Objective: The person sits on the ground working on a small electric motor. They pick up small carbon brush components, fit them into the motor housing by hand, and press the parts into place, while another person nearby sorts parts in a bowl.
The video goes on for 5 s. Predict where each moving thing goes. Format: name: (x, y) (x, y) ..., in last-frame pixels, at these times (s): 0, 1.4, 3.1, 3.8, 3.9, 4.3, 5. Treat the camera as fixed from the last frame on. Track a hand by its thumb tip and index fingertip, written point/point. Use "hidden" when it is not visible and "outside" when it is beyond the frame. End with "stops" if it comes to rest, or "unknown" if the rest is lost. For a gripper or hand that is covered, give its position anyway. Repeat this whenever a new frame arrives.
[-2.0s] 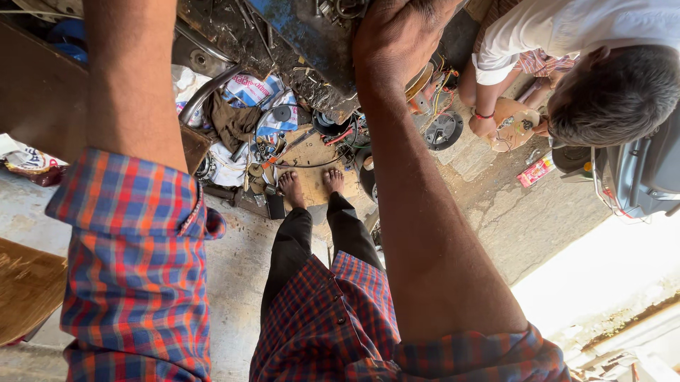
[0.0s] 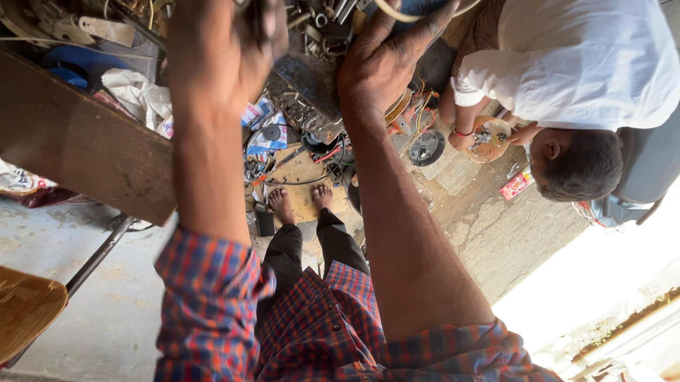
left hand: outside outside outside (264, 272)/(274, 265) (271, 294)/(279, 281) (333, 325)/(334, 315) (309, 294)/(312, 296)
right hand: (392, 10)/(459, 4) outside/(465, 4) outside outside outside (345, 311)/(331, 311) (406, 317)/(401, 318)

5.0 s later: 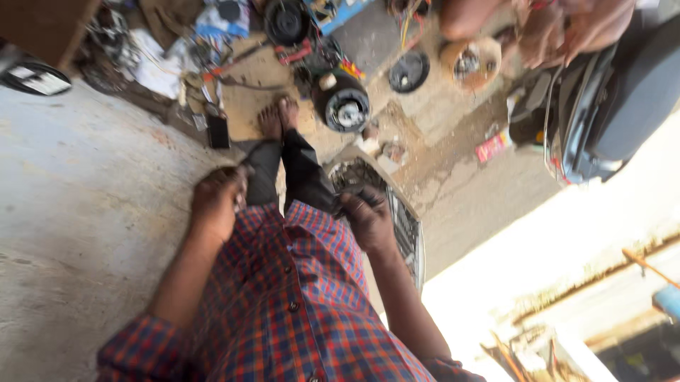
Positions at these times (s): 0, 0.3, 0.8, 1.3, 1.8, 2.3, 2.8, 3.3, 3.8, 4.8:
small steel bolt: hidden hidden hidden (367, 146) (309, 73) (328, 83) hidden hidden hidden hidden
left hand: (245, 172)/(249, 175) (254, 173)/(261, 171) (317, 182)/(323, 170) (366, 150)/(368, 142) (313, 82)/(322, 79) (328, 81)/(337, 84) (329, 127)/(339, 123) (306, 91)/(313, 79) (310, 78)/(318, 67) (299, 87)/(310, 71)
right hand: (349, 197)/(344, 199) (378, 182)/(369, 183) (371, 180)/(362, 177) (359, 155)/(349, 154) (387, 116)/(384, 117) (363, 110)/(362, 106) (352, 119)/(347, 115) (420, 126)/(417, 122) (382, 65)/(382, 59) (362, 67)/(365, 66)

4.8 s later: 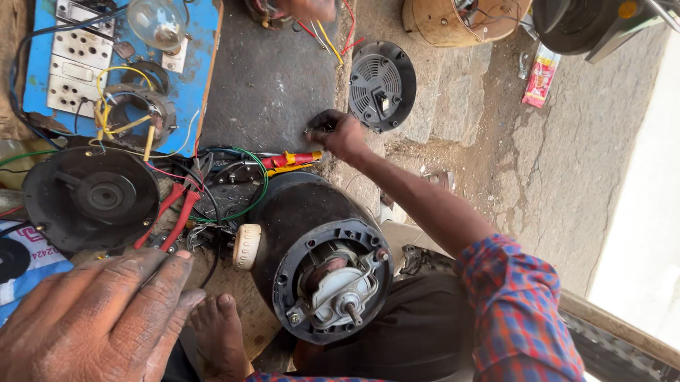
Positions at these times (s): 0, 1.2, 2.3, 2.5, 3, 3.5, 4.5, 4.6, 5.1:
copper stator coil with wires: (268, 10) (268, 10) (268, 10) (268, 10) (268, 10) (268, 10) (252, 71) (245, 75) (236, 78)
left hand: (187, 315)/(179, 263) (173, 320)/(155, 263) (236, 310)/(231, 315) (233, 311)/(229, 319) (233, 316)/(228, 321) (145, 330)/(119, 262) (165, 310)/(149, 241) (165, 310)/(147, 240) (164, 303)/(142, 225)
right hand: (310, 136)/(313, 131) (310, 125)/(313, 118) (331, 123)/(327, 118) (331, 123)/(325, 122) (331, 120)/(326, 121) (354, 42)/(339, 40) (268, 105)/(269, 90) (258, 109)/(256, 91) (314, 18)/(286, 29)

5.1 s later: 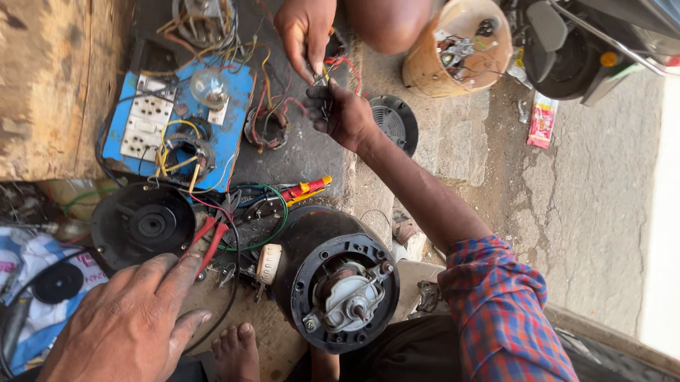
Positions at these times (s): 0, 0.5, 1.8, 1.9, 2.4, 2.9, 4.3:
small steel bolt: hidden hidden outside outside outside (314, 378) (289, 321)
small steel bolt: (322, 77) hidden (340, 367) (345, 359) (356, 339) (342, 343) hidden
left hand: (200, 321)/(187, 249) (202, 310)/(193, 252) outside outside outside outside (293, 328)/(293, 312)
right hand: (329, 82)/(307, 91) (377, 89)/(361, 82) outside/(305, 328) outside/(310, 332) (343, 349)/(337, 329) (328, 357)/(316, 336) (404, 305)/(403, 294)

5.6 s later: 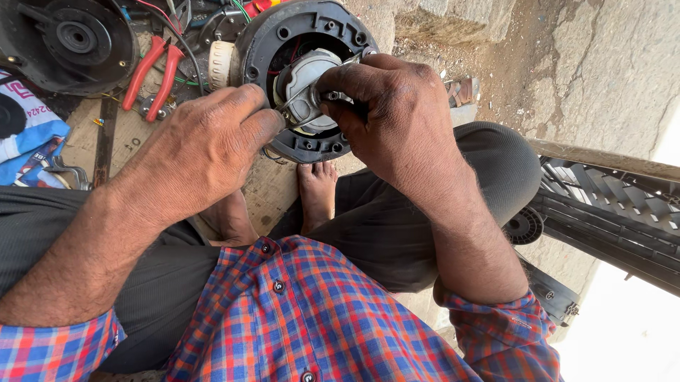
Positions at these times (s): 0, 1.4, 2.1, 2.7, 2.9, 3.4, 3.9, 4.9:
small steel bolt: hidden (308, 119) (291, 113) (307, 117) (305, 125) (287, 120) (291, 126) (291, 125)
left hand: (258, 135)/(268, 121) (297, 123)/(284, 99) (276, 129)/(276, 111) (248, 95)/(265, 78) (242, 103)/(258, 73) (263, 119)/(269, 96) (273, 132)/(279, 109) (283, 143)/(280, 124)
right hand: (323, 105)/(323, 83) (314, 129)/(316, 101) (319, 121)/(312, 102) (330, 121)/(322, 106) (328, 125)/(322, 111) (315, 132)/(311, 119) (313, 131)/(309, 118) (309, 124)/(308, 113)

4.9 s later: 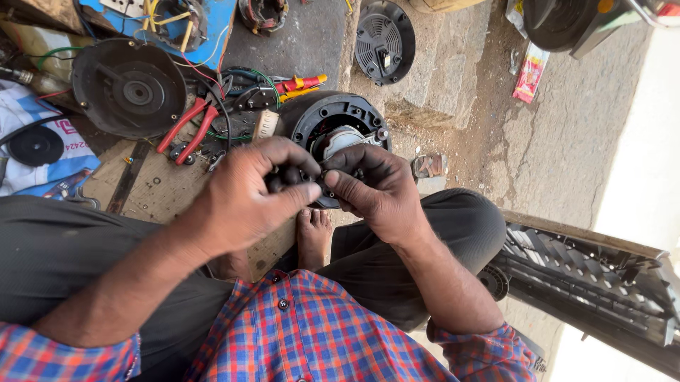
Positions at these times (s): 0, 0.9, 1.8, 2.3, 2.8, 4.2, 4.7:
small steel bolt: (320, 178) (293, 182) (303, 177) (306, 176) hidden hidden (316, 180)
small steel bolt: hidden hidden hidden hidden (361, 159) (341, 170) (399, 131)
left hand: (314, 190)/(313, 176) (285, 191)/(279, 179) (289, 190)/(291, 181) (294, 187)/(297, 177) (295, 164)/(310, 152) (336, 180)/(338, 161) (291, 166)/(293, 153)
right hand: (332, 179)/(331, 171) (423, 140)/(414, 122) (370, 141)/(375, 135) (385, 138)/(386, 133) (381, 163)/(374, 151) (354, 172)/(342, 163) (406, 137)/(410, 130)

